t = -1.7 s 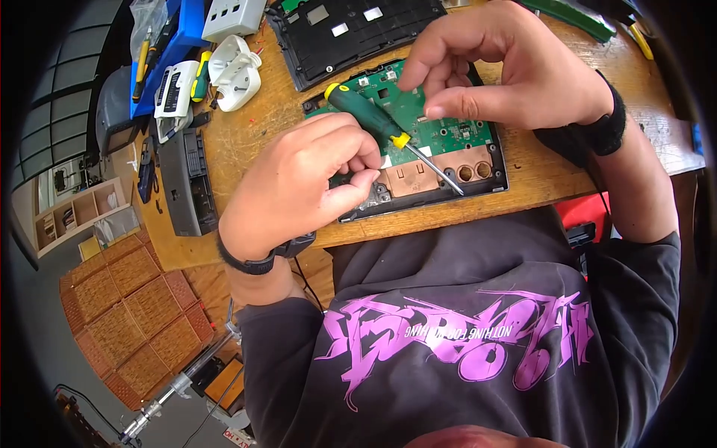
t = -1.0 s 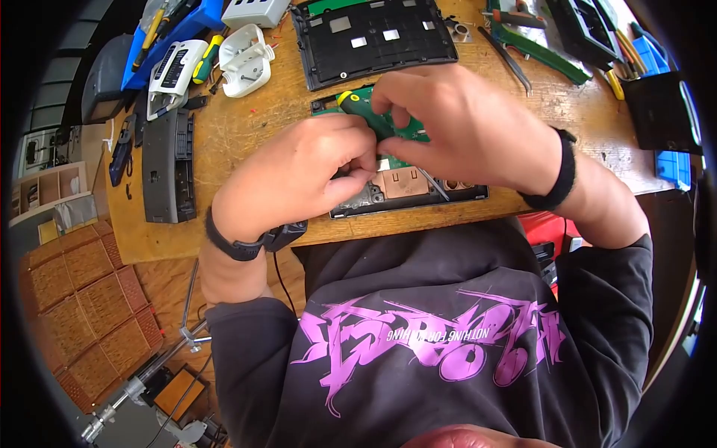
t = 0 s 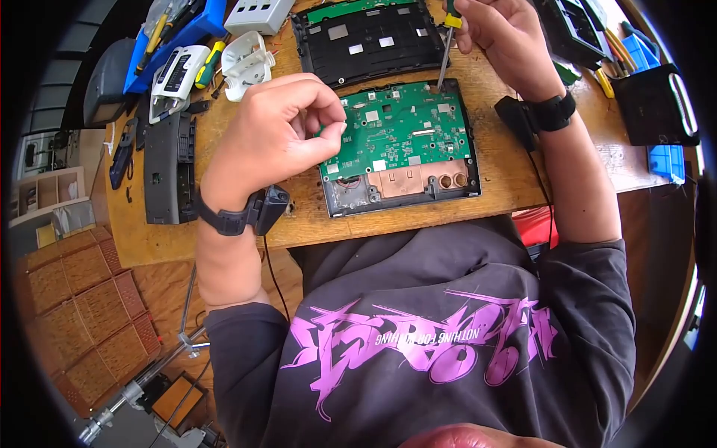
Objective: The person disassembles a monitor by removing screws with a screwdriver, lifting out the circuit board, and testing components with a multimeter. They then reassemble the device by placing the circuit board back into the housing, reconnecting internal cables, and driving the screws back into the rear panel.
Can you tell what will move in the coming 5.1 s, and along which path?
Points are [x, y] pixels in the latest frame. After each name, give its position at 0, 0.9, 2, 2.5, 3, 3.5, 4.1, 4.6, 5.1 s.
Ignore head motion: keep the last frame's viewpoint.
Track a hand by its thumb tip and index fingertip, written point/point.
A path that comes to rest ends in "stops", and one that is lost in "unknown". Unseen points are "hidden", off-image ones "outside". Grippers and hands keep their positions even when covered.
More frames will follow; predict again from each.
green and yellow screwdriver: [453, 21] [446, 28] [445, 38] [444, 39] [443, 43] [444, 47] [442, 56] stops
left hand: [334, 130]/[333, 123] [354, 127]/[355, 119] [356, 126]/[353, 119] [358, 127]/[358, 120] [353, 127]/[356, 121] [360, 127]/[361, 120] [350, 121]/[355, 112] [360, 126]/[360, 119] [358, 128]/[360, 120]

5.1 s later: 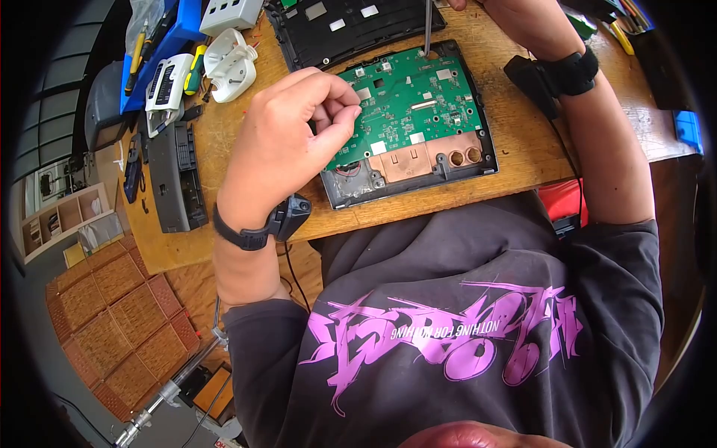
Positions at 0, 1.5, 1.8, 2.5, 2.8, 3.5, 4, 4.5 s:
green and yellow screwdriver: [429, 20] [429, 24] outside [334, 46] [335, 55] [311, 70] [278, 83] [317, 74]
left hand: [346, 110]/[347, 101] [349, 115]/[344, 111] [336, 106]/[334, 95] [321, 110]/[322, 89] [330, 113]/[330, 92] [335, 111]/[341, 98] [335, 105]/[330, 87] [349, 94]/[353, 85]
right hand: outside outside outside [346, 70]/[310, 4] [349, 76]/[309, 19] [328, 84]/[274, 40] [287, 58]/[245, 35] [320, 70]/[299, 27]

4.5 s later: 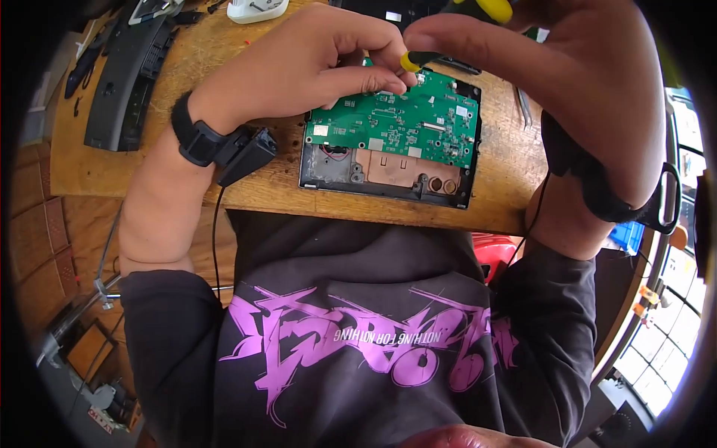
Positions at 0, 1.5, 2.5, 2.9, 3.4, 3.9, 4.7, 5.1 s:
green and yellow screwdriver: [423, 54] [398, 58] [398, 63] [388, 65] [393, 66] [401, 66] [392, 59] [387, 59]
left hand: [390, 82]/[394, 76] [391, 97]/[390, 75] [386, 84]/[401, 65] [387, 83]/[401, 48] [386, 95]/[379, 69] [414, 72]/[421, 61] [382, 88]/[367, 87] [382, 87]/[368, 86]
right hand: [427, 52]/[450, 10] [427, 57]/[450, 11] [448, 49]/[478, 5] [436, 43]/[469, 3] [452, 47]/[481, 7] [455, 27]/outside [449, 22]/outside [438, 22]/outside

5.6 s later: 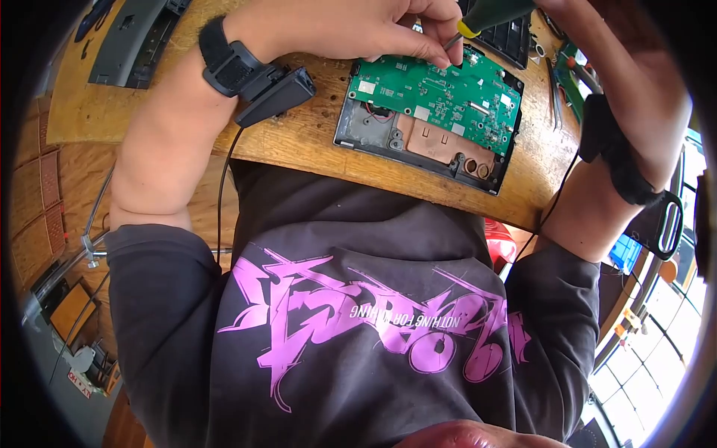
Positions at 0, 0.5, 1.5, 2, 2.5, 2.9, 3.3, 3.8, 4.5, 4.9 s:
green and yellow screwdriver: [482, 17] [481, 14] [485, 19] [495, 24] [485, 23] [491, 23] [513, 26] [526, 13] [584, 21] [580, 22]
left hand: [441, 56]/[449, 52] [435, 58]/[446, 55] [441, 52]/[446, 46] [444, 46]/[453, 40] [443, 50]/[445, 45] [446, 50]/[454, 48] [449, 46]/[460, 46] [443, 54]/[448, 43] outside outside
right hand: [516, 12]/outside outside [533, 1]/outside [518, 3]/outside [503, 9]/outside [520, 11]/outside [532, 35]/outside [544, 10]/outside [627, 39]/[614, 33] [611, 40]/[610, 33]

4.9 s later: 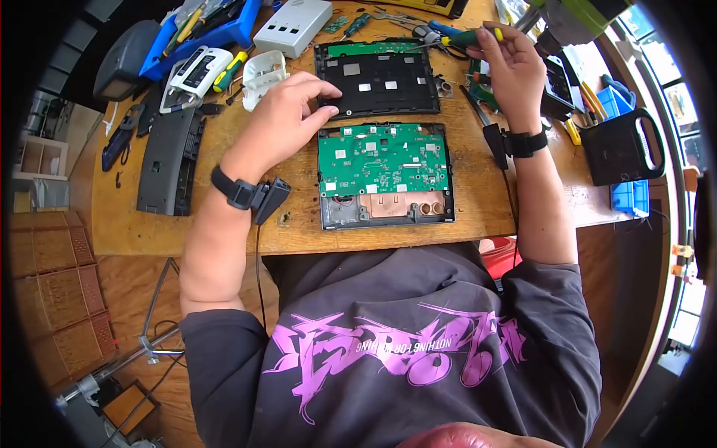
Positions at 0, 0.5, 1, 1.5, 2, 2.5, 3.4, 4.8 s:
green and yellow screwdriver: [454, 40] [412, 44] [400, 56] [420, 41] [418, 49] [410, 46] [280, 64] [288, 42]
left hand: [332, 111]/[334, 94] [324, 110]/[339, 101] [321, 102]/[342, 76] [324, 98]/[341, 61] [325, 102]/[336, 66] stops
right hand: [480, 35]/[482, 26] [442, 55]/[441, 39] [433, 65]/[435, 51] [452, 54]/[452, 35] [450, 53]/[450, 34] [444, 42]/[443, 27] [294, 48]/[295, 26] [312, 25]/[310, 5]

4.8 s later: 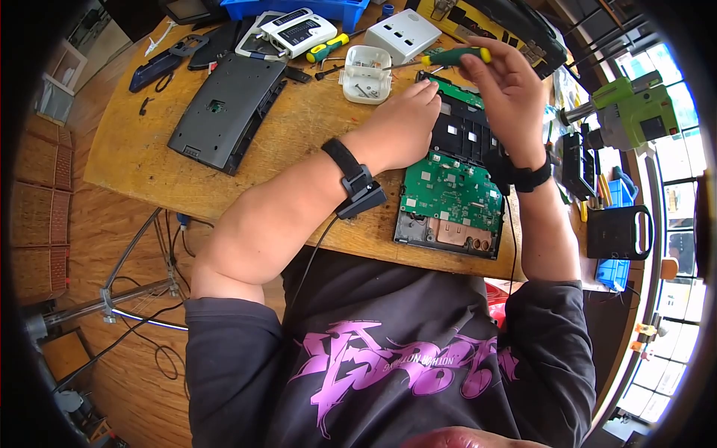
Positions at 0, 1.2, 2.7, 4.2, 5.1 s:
green and yellow screwdriver: [435, 58] [519, 109] [534, 115] [541, 123] hidden
left hand: [421, 125]/[436, 96] [373, 92]/[358, 85] [451, 86]/[446, 79] [459, 84]/[465, 83] [457, 83]/[465, 83]
right hand: [467, 60]/[469, 40] [547, 122]/[548, 110] [556, 123]/[553, 116] [560, 128]/[557, 119] unknown

